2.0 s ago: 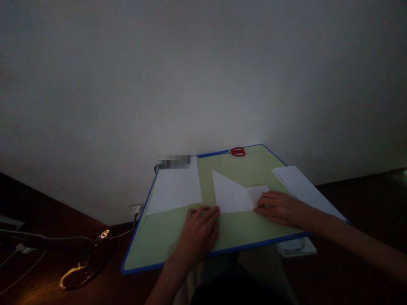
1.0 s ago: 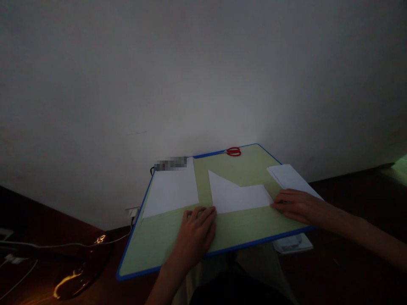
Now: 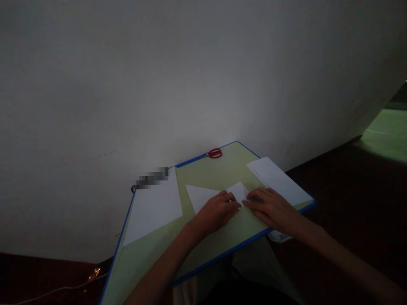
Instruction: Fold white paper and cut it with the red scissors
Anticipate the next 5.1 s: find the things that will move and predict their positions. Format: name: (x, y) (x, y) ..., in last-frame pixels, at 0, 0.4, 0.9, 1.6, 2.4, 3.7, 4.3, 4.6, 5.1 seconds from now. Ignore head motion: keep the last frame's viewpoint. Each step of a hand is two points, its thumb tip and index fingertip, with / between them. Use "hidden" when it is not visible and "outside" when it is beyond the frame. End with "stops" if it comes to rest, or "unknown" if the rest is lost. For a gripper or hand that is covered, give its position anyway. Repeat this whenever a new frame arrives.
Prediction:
folded white paper sheet: (215, 197) (217, 196) (217, 195) (216, 200) (213, 207) (212, 210) (206, 211) (211, 214) (207, 218)
left hand: (238, 211)/(242, 209) (240, 208)/(244, 210) (237, 210)/(243, 211) (222, 221)/(229, 223) (208, 238)/(211, 236) (190, 250)/(196, 246) (187, 191)/(190, 188) (179, 189)/(182, 188) (175, 190)/(180, 188)
right hand: (254, 208)/(242, 204) (256, 208)/(243, 204) (255, 208)/(242, 203) (253, 210)/(240, 204) (252, 212)/(239, 207) (250, 213)/(238, 207) (210, 214)/(202, 202) (198, 224)/(191, 203) (199, 224)/(192, 213)

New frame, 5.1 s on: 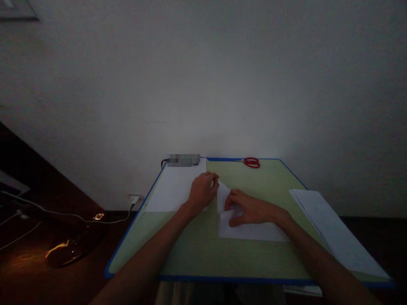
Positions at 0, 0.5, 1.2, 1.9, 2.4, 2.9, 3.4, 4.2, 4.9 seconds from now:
folded white paper sheet: (245, 226) (256, 216) (224, 176) (237, 178) (233, 214) (227, 221) (226, 223) (228, 223) (215, 224)
left hand: (216, 181)/(220, 180) (215, 175)/(214, 172) (216, 168)/(208, 163) (225, 177)/(223, 165) (223, 171)/(227, 181) (226, 183)/(225, 184) (228, 186)/(227, 183) (227, 196)/(232, 190) (226, 191)/(230, 186)
right hand: (233, 228)/(228, 212) (233, 193)/(230, 194) (237, 184)/(232, 184) (252, 172)/(257, 164) (249, 184)/(245, 166) (242, 185)/(237, 174) (240, 184)/(238, 171) (238, 186)/(236, 179) (230, 189)/(232, 178)

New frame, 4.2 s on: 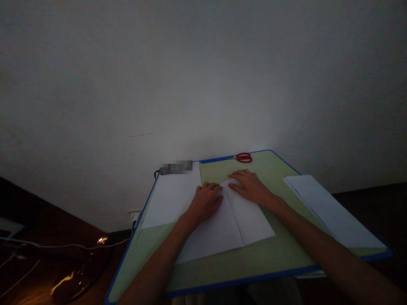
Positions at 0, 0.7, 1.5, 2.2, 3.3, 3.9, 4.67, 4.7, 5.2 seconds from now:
folded white paper sheet: (226, 225) (213, 228) (219, 229) (227, 242) (222, 244) (218, 245) stops
left hand: (221, 198)/(225, 190) (219, 193)/(223, 187) (217, 182)/(213, 178) (218, 185)/(217, 188) (222, 201)/(224, 197) stops
right hand: (230, 185)/(227, 178) (223, 190)/(224, 178) (225, 178)/(226, 180) (223, 189)/(222, 193) (231, 191)/(225, 194) (231, 193)/(226, 196) (229, 196)/(227, 199) (229, 197)/(227, 199) (231, 200)/(229, 202)

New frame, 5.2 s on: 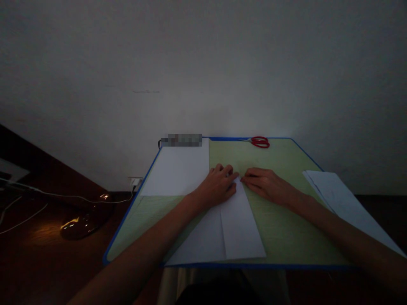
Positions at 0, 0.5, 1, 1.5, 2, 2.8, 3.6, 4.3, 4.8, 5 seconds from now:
left hand: (235, 184)/(239, 177) (235, 185)/(238, 177) (235, 185)/(237, 177) (235, 185)/(238, 177) (235, 184)/(238, 176) (235, 184)/(239, 177) (236, 184)/(238, 177) (235, 183)/(236, 175) (255, 230)/(249, 207) (254, 232)/(249, 208)
right hand: (244, 183)/(240, 184) (246, 189)/(241, 190) (250, 200)/(246, 201) (261, 221)/(254, 224) (276, 253)/(259, 252) (263, 232)/(256, 235) (285, 278)/(260, 263) (245, 180)/(242, 183) (240, 190)/(240, 170) (240, 188)/(244, 166)

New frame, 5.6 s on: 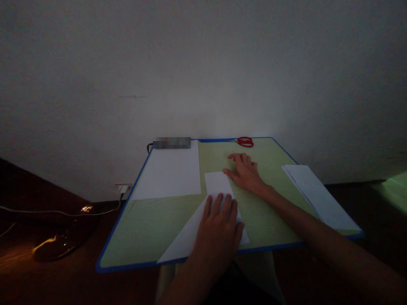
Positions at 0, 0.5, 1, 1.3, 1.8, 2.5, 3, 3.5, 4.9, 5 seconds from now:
folded white paper sheet: (212, 222) (214, 219) (214, 219) (213, 221) (213, 222) (214, 221) (213, 222) (212, 217) (225, 205) (225, 204)
left hand: (241, 224)/(238, 203) (236, 208)/(230, 188) (222, 178)/(228, 173) (226, 180)/(228, 175) (224, 180)/(227, 175) (225, 180)/(227, 175) (221, 166)/(225, 160) (210, 164)/(211, 160) (226, 184)/(228, 169) (225, 182)/(227, 170)
right hand: (225, 170)/(229, 158) (232, 180)/(227, 174) (235, 183)/(229, 177) (237, 189)/(231, 184) (243, 210)/(237, 205) (263, 259)/(250, 252) (217, 241)/(223, 202) (226, 226)/(225, 203) (233, 175)/(230, 165) (233, 174)/(230, 165)

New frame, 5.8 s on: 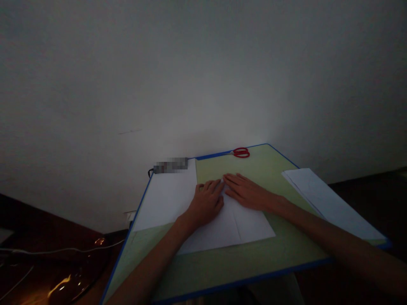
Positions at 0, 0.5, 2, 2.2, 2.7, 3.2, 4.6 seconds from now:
left hand: (221, 198)/(225, 186) (221, 191)/(223, 181) (220, 178)/(220, 183) (223, 179)/(221, 181) (222, 179)/(222, 182) (221, 178)/(222, 182) (226, 208)/(228, 190)
right hand: (226, 193)/(222, 182) (230, 190)/(225, 179) (225, 178)/(222, 177) (225, 177)/(224, 179) (226, 180)/(225, 181) (224, 179)/(225, 180) (232, 212)/(227, 187)

